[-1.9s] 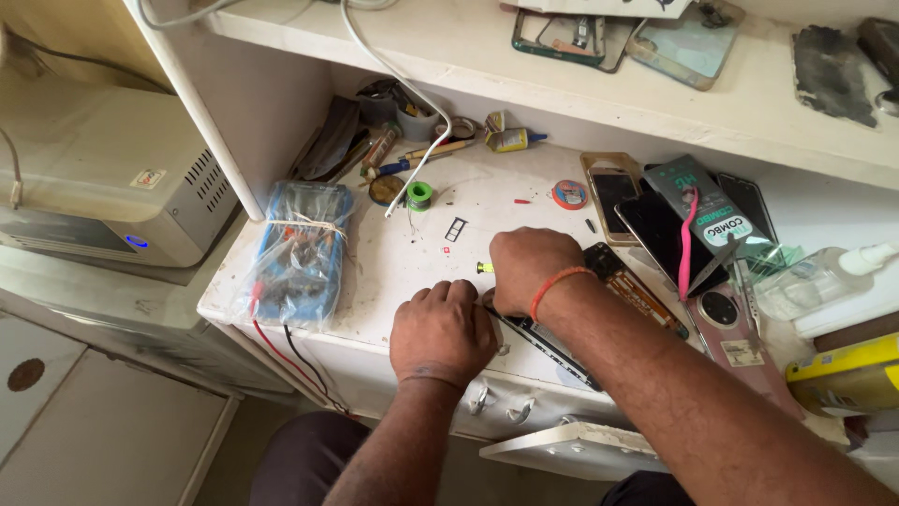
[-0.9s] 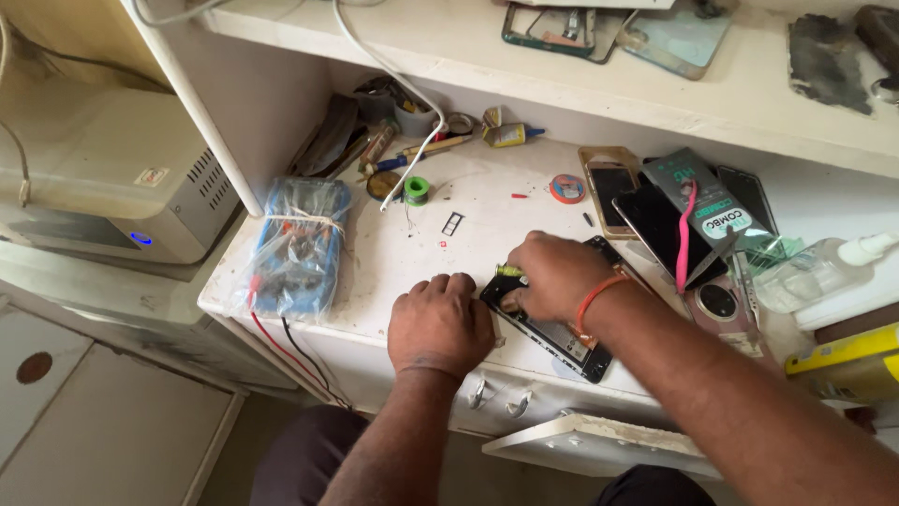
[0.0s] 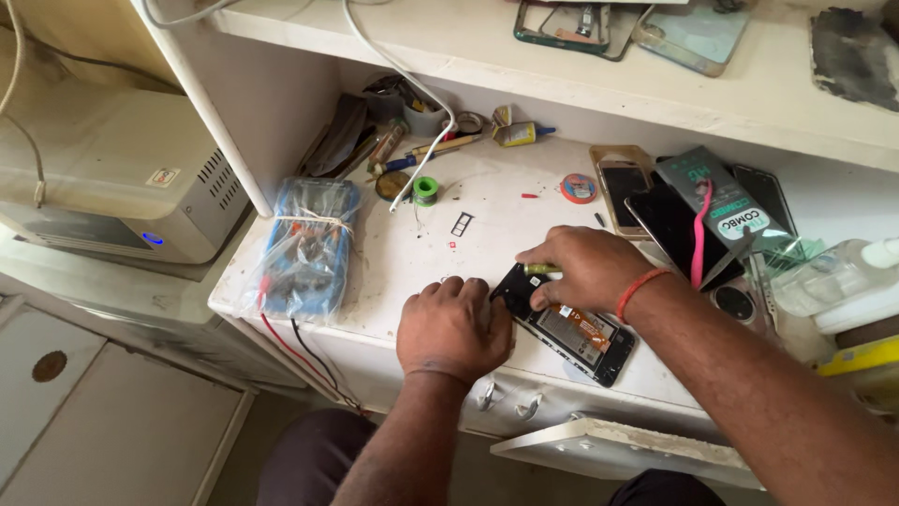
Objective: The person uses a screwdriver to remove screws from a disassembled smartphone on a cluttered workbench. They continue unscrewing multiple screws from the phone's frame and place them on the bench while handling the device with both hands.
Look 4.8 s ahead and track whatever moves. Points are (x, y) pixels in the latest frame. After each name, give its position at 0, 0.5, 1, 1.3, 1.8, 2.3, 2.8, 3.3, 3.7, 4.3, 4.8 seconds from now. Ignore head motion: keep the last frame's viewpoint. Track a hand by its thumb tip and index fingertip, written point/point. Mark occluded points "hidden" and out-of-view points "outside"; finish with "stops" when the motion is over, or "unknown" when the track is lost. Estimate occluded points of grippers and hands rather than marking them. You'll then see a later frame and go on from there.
yellow-green precision screwdriver: (541, 268) (510, 270) (509, 263) (513, 265) (557, 300) (555, 274) (542, 256) (530, 245) (547, 255) (550, 275) (670, 340)
opened black smartphone with white-labelled orange flex cable: (565, 325) (565, 327) (565, 326) (565, 325) (557, 321) (556, 304) (554, 300) (549, 293) (556, 305) (558, 319) (555, 316)
right hand: (536, 308)/(520, 260) (537, 310)/(540, 286) (519, 300)/(544, 275) (531, 302)/(537, 280) (535, 345)/(563, 299) (536, 297)/(539, 259) (533, 270)/(541, 269) (508, 267)/(539, 263) (528, 274)/(543, 272) (535, 288)/(543, 280) (642, 342)/(647, 314)

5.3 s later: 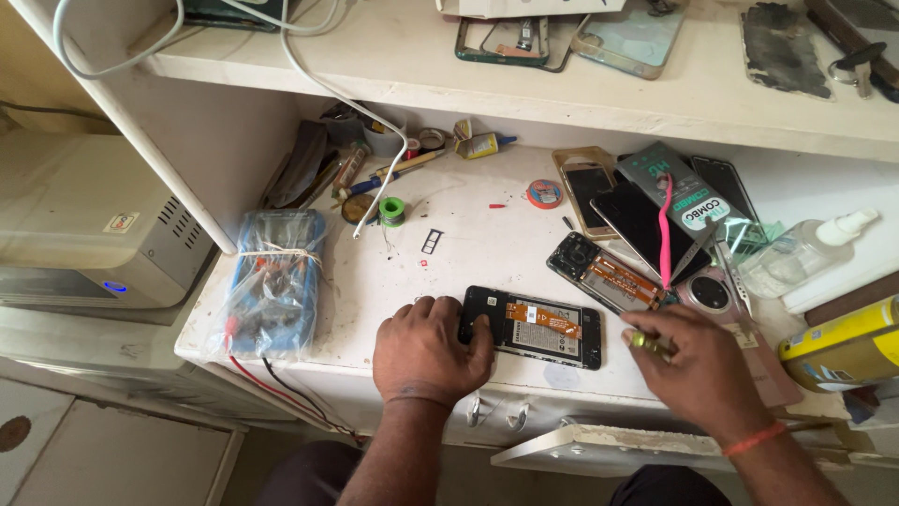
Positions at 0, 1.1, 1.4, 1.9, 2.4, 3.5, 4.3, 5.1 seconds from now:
yellow-green precision screwdriver: (648, 343) (626, 377) (620, 376) (631, 364) (556, 346) (544, 352) (592, 299) (568, 313)
right hand: (627, 343)/(626, 318) (612, 370)/(608, 353) (614, 370)/(611, 349) (617, 361)/(617, 339) (551, 347)/(548, 328) (538, 353)/(523, 333) (596, 284)/(577, 294) (547, 313)/(570, 277)

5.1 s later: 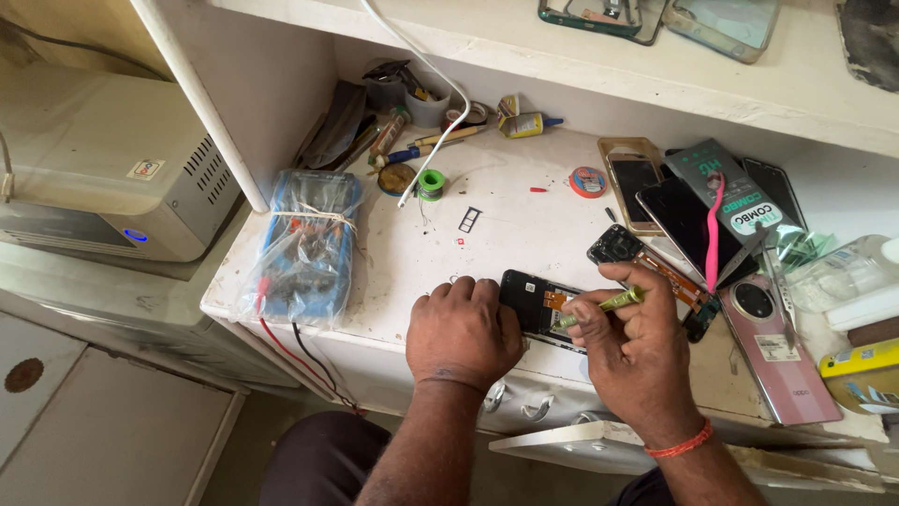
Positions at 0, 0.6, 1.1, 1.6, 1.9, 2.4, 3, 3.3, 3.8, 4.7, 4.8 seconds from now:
yellow-green precision screwdriver: (601, 308) (595, 305) (583, 313) (558, 307) (560, 306) (562, 304) (554, 304) (546, 295) (552, 303) (652, 359) (654, 358)
opened black smartphone with white-labelled orange flex cable: (560, 312) (560, 311) (555, 309) (540, 310) (534, 307) (536, 305) (528, 302) (519, 298) (525, 302) (561, 319) (560, 319)
right hand: (580, 306)/(607, 271) (565, 313)/(596, 266) (557, 329)/(564, 273) (545, 323)/(542, 273) (540, 324)/(544, 274) (554, 313)/(548, 276) (542, 314)/(548, 283) (533, 315)/(535, 278) (548, 317)/(545, 281) (641, 367)/(637, 350) (639, 365)/(635, 348)

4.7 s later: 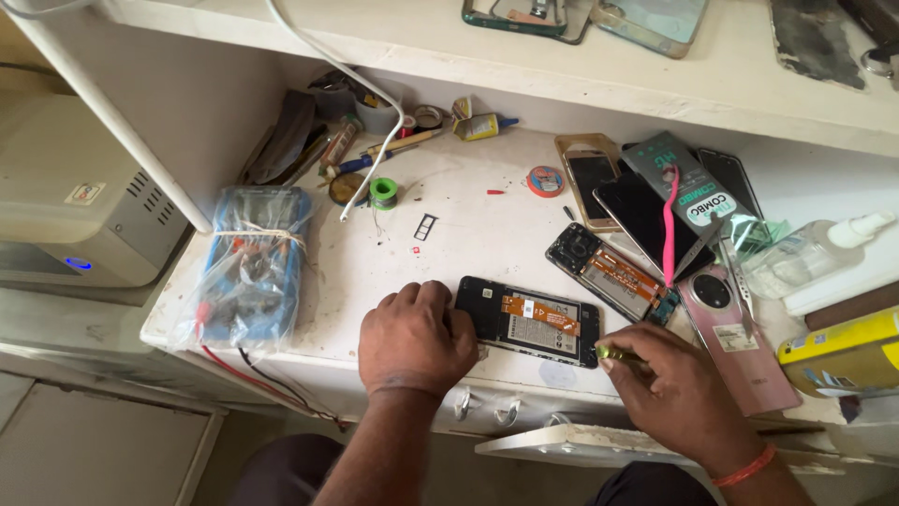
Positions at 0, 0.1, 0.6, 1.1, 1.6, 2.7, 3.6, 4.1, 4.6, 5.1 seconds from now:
yellow-green precision screwdriver: (621, 356) (623, 355) (607, 343) (593, 348) (615, 340) (592, 347) (606, 323) (608, 318) (616, 323) (603, 338)
right hand: (610, 365)/(606, 348) (608, 362)/(604, 346) (595, 351)/(601, 343) (598, 356)/(600, 338) (601, 349)/(604, 337) (605, 353)/(583, 334) (585, 340)/(594, 323) (585, 339)/(600, 326) (597, 342)/(602, 333) (600, 351)/(592, 333)

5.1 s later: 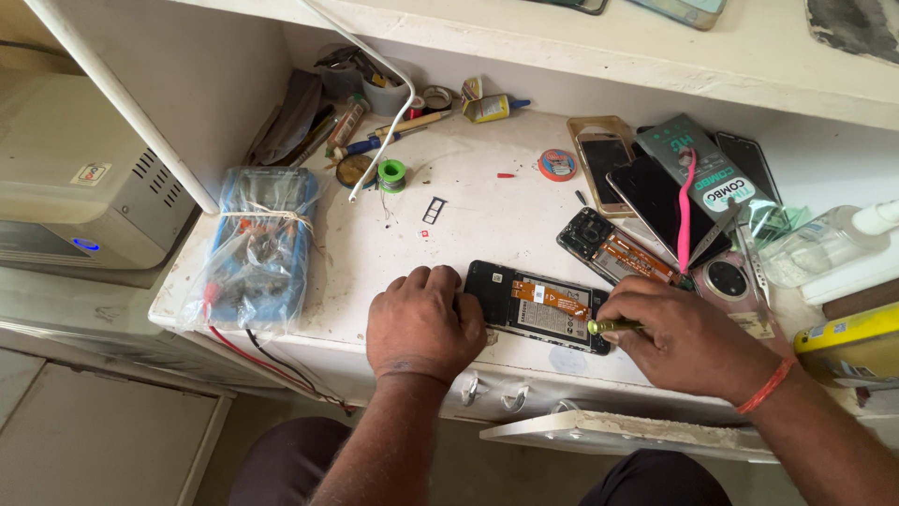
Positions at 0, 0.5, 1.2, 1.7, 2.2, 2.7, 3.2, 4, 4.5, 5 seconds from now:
yellow-green precision screwdriver: (612, 326) (613, 306) (599, 189) (562, 151) (652, 309) (619, 356) (625, 339) (618, 328) (640, 309) (644, 309)
left hand: (461, 299)/(449, 297) (463, 299)/(451, 297) (468, 304)/(455, 304) (469, 308)/(457, 308) (462, 302)/(450, 303) (451, 300)/(444, 297) (454, 299)/(447, 296) (451, 292)/(448, 279) (451, 297)/(458, 285) (425, 296)/(434, 286)
right hand: (609, 339)/(601, 321) (611, 323)/(612, 306) (590, 203)/(603, 211) (554, 173)/(554, 174) (626, 318)/(626, 315) (621, 362)/(596, 337) (607, 347)/(610, 333) (609, 338)/(610, 317) (622, 307)/(633, 305) (626, 304)/(636, 302)

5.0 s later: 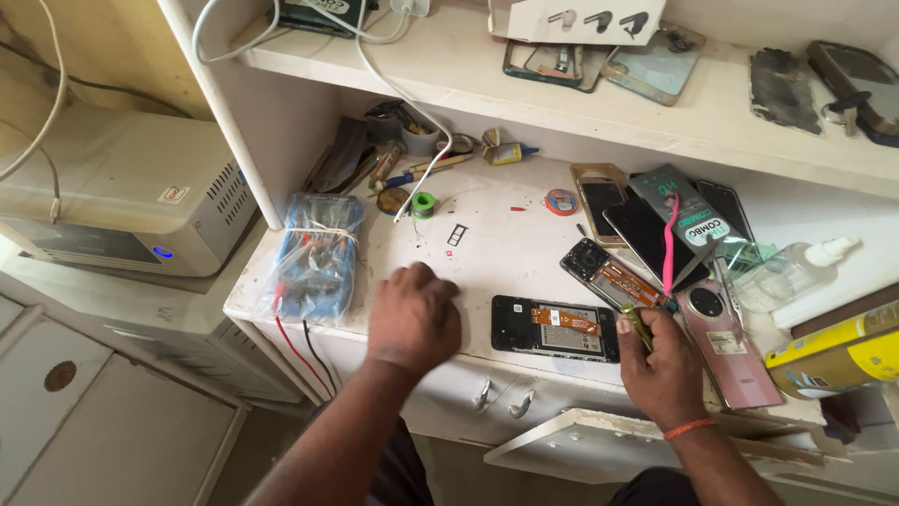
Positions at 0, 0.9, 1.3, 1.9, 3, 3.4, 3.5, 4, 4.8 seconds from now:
yellow-green precision screwdriver: (638, 327) (527, 352) (532, 351) (532, 352) (529, 327) (592, 297) (592, 299) (564, 314) (561, 317)
right hand: (622, 322)/(631, 322) (525, 359)/(521, 343) (530, 359)/(521, 343) (540, 357)/(518, 343) (517, 348)/(524, 323) (587, 285)/(564, 305) (590, 285)/(567, 300) (543, 314)/(557, 293) (542, 319)/(554, 303)

